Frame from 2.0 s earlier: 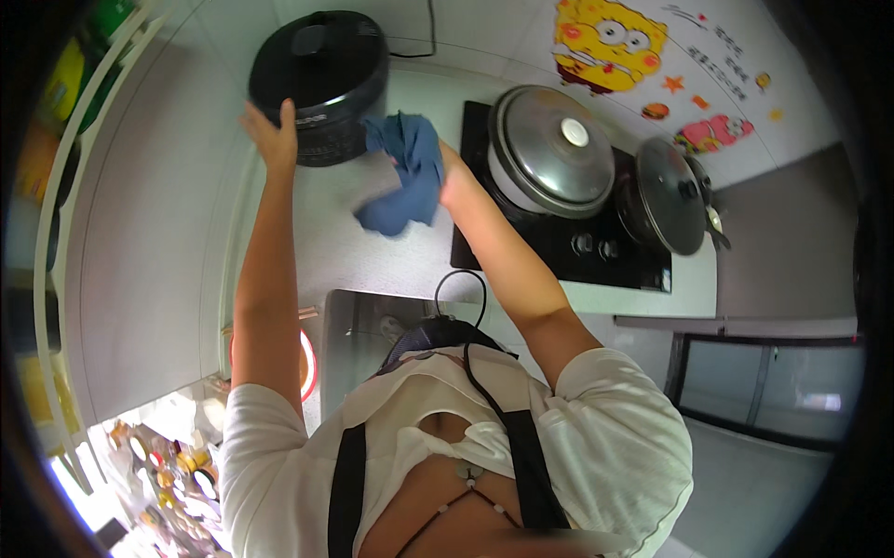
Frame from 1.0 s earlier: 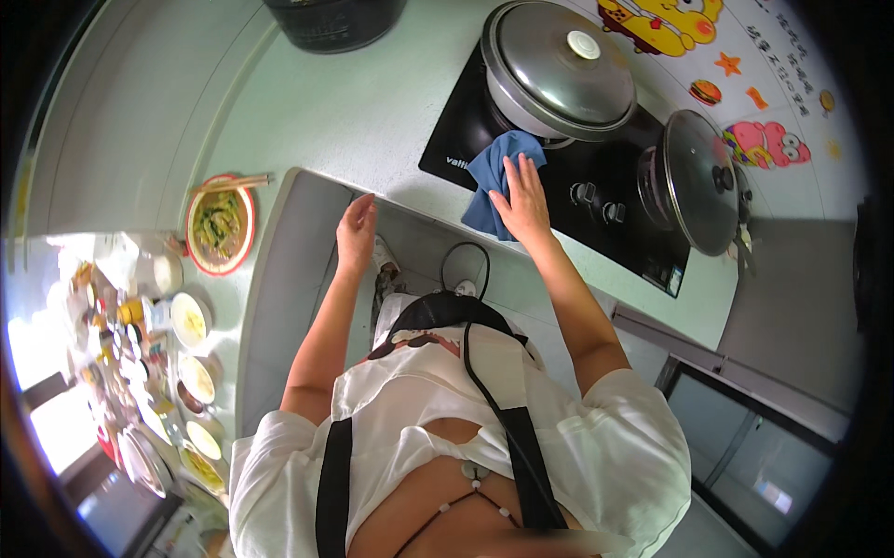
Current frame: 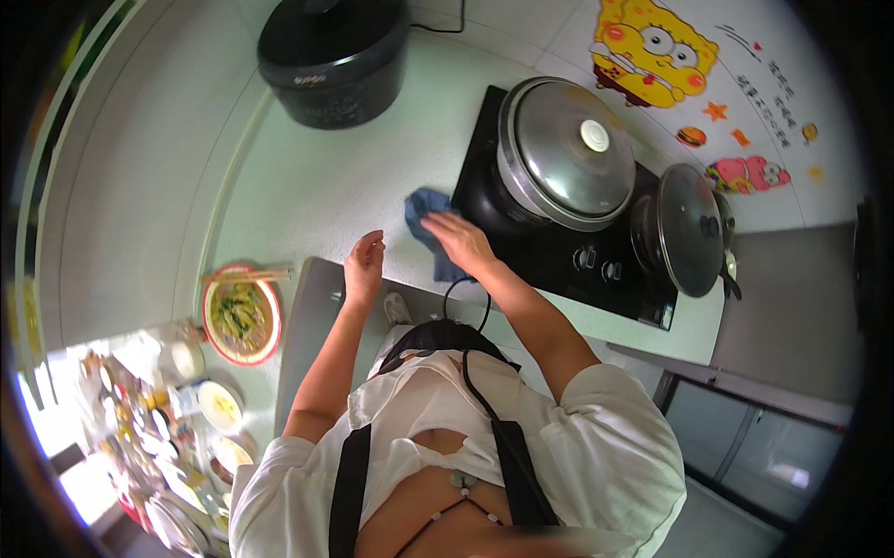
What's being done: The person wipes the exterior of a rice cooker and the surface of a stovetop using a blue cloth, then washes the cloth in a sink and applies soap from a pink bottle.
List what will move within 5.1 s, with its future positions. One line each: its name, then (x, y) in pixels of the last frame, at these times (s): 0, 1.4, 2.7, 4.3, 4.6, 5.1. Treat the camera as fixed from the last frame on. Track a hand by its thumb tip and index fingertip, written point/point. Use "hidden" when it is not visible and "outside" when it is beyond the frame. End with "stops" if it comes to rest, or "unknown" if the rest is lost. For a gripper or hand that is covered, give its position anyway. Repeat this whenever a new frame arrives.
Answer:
blue cloth: (433, 226) (615, 156) (542, 95) (603, 248) (616, 263) (611, 260)
steel pot lid with white knob: (576, 148) (576, 148) (576, 148) (571, 146) (599, 106) (590, 136)
left hand: (377, 245)/(380, 235) (576, 139)/(568, 107) (584, 148)/(572, 114) (581, 139)/(580, 108) (594, 70)/(572, 57) (596, 122)/(579, 91)
right hand: (446, 236)/(429, 220) (601, 182)/(613, 152) (542, 88)/(528, 79) (612, 250)/(616, 239) (626, 264)/(631, 252) (622, 258)/(627, 247)

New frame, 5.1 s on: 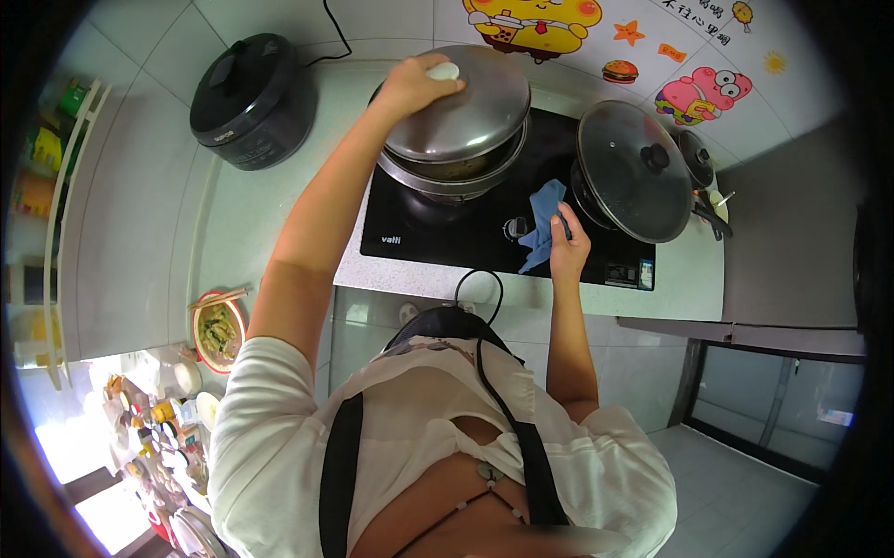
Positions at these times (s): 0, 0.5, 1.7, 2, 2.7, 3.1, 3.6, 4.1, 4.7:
blue cloth: (542, 223) (551, 232) (501, 139) (486, 143) (486, 116) (496, 141) (430, 161) (477, 242) (387, 202)
steel pot lid with white knob: (453, 102) (452, 115) stops
left hand: (462, 87)/(446, 65) (471, 110)/(459, 80) (426, 83)/(420, 64) (387, 110)/(381, 93) (399, 127)/(379, 108) (398, 150)/(383, 132) (352, 137)/(381, 131) (334, 165)/(360, 156) (302, 252)/(324, 246)
right hand: (554, 219)/(559, 205) (564, 230)/(569, 217) (510, 140)/(515, 122) (496, 154)/(491, 131) (491, 109)/(490, 91) (505, 136)/(501, 122) (437, 183)/(414, 175) (492, 238)/(475, 225) (389, 231)/(389, 198)

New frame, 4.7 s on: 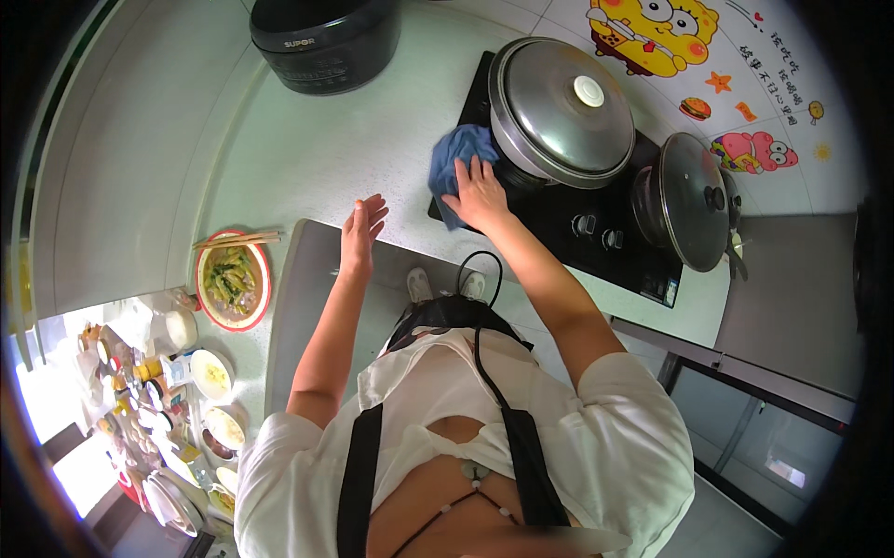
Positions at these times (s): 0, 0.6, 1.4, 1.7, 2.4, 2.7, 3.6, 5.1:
blue cloth: (457, 165) (479, 187) (485, 225) (417, 195) (524, 267) (616, 300) (645, 278) (468, 258)
left hand: (358, 201)/(379, 197) (398, 202)/(407, 201) (379, 270)/(388, 265) (359, 225)/(368, 221) (402, 212)/(409, 211) (397, 219)/(405, 217) (424, 212)/(432, 214) (345, 206)/(357, 206)
right hand: (453, 195)/(460, 162) (497, 210)/(491, 187) (480, 238)/(485, 208) (412, 212)/(408, 183) (533, 295)/(528, 268) (615, 320)/(626, 295) (634, 282)/(644, 273) (485, 284)/(473, 282)

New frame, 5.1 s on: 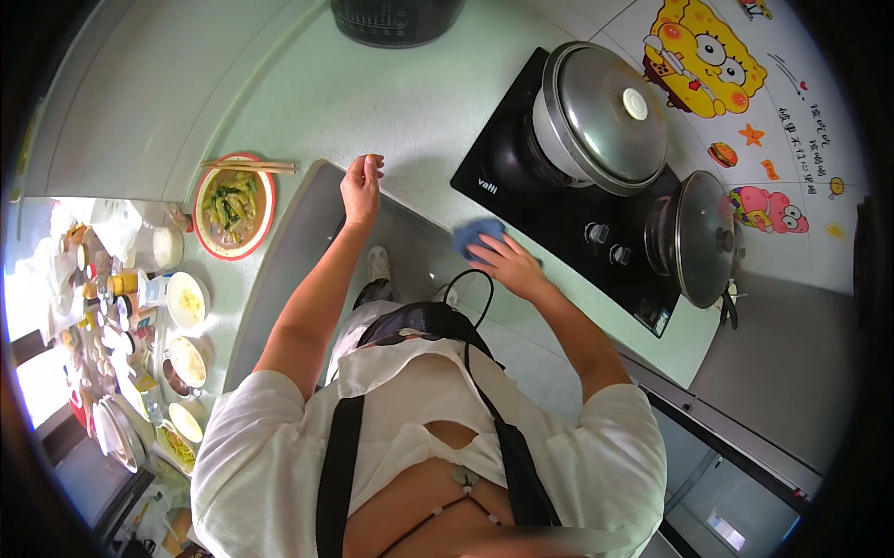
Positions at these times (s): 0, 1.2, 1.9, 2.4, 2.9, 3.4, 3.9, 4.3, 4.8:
blue cloth: (478, 239) (508, 142) (496, 137) (496, 160) (482, 175) (501, 70) (537, 70) (522, 58) (484, 82)
left hand: (369, 157)/(380, 160) (393, 141)/(394, 142) (393, 142)/(395, 142) (395, 141)/(395, 141) (399, 132)/(400, 135) (409, 96)/(410, 95) (396, 96)/(402, 96) (400, 96)/(406, 96) (399, 88)/(404, 90)
right hand: (489, 269)/(477, 264) (503, 172)/(505, 146) (487, 146)/(514, 119) (492, 166)/(516, 142) (479, 206)/(480, 171) (508, 80)/(513, 55) (528, 57)/(554, 72) (509, 68)/(519, 52) (481, 97)/(485, 78)

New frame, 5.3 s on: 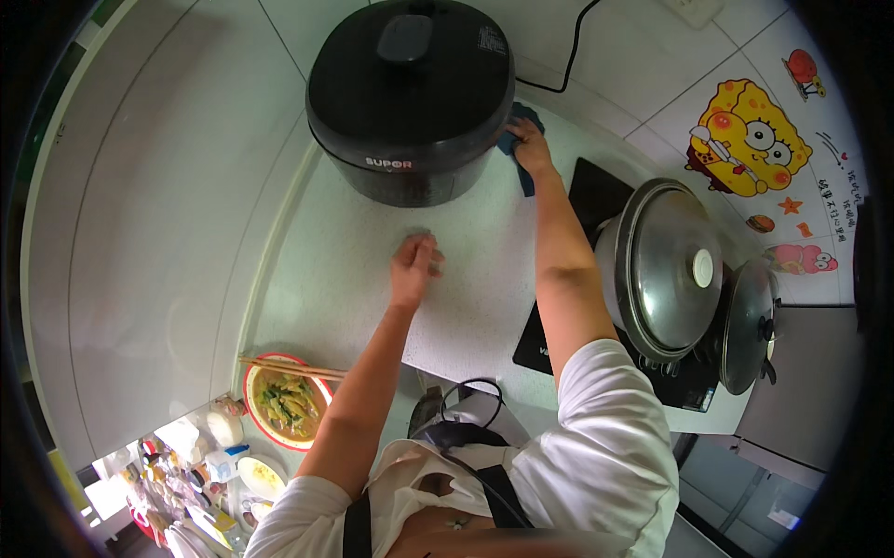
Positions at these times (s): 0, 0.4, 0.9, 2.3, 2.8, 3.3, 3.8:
blue cloth: (521, 135) (475, 206) (477, 324) (692, 413) (675, 361) (682, 382) (604, 364)
left hand: (427, 241)/(434, 241) (411, 244)/(417, 240) (416, 277)/(418, 271) (575, 375)/(576, 368) (597, 376)/(598, 370) (584, 366)/(586, 363) (526, 367)/(527, 360)
right hand: (518, 143)/(503, 125) (487, 223)/(465, 215) (503, 331)/(482, 336) (688, 420)/(695, 408) (665, 372)/(675, 360) (672, 391)/(687, 378) (594, 384)/(600, 367)

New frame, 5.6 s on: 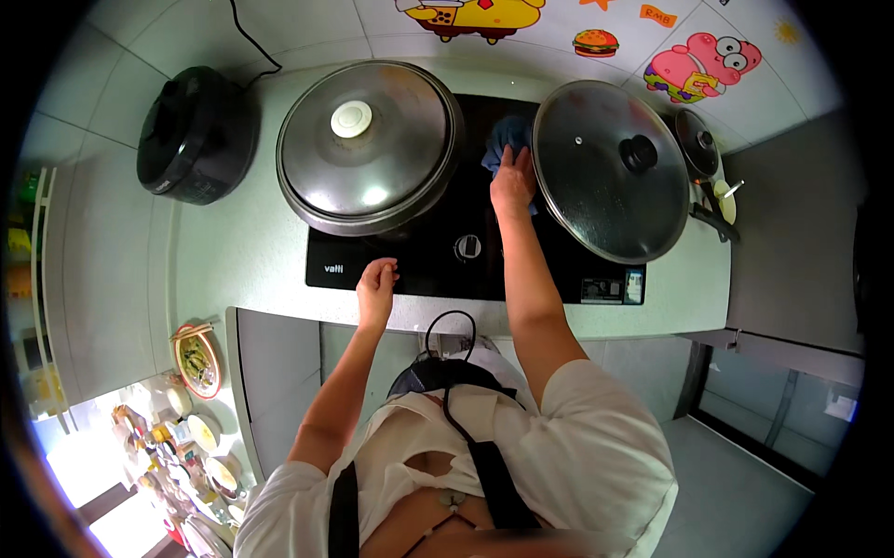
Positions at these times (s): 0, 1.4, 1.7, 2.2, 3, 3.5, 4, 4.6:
blue cloth: (507, 148) (441, 278) (342, 256) (344, 234) (540, 295) (468, 245) (468, 244) (471, 254)
left hand: (388, 264)/(395, 261) (342, 285)/(350, 281) (312, 291)/(320, 285) (318, 284)/(326, 279) (369, 264)/(376, 260) (392, 257)/(399, 253) (395, 262)/(400, 257) (403, 264)/(409, 261)
right hand: (508, 166)/(509, 145) (443, 284)/(446, 280) (351, 270)/(341, 250) (354, 244)/(341, 220) (550, 312)/(538, 293) (468, 247)/(469, 225) (470, 250)/(477, 224) (476, 253)/(482, 242)

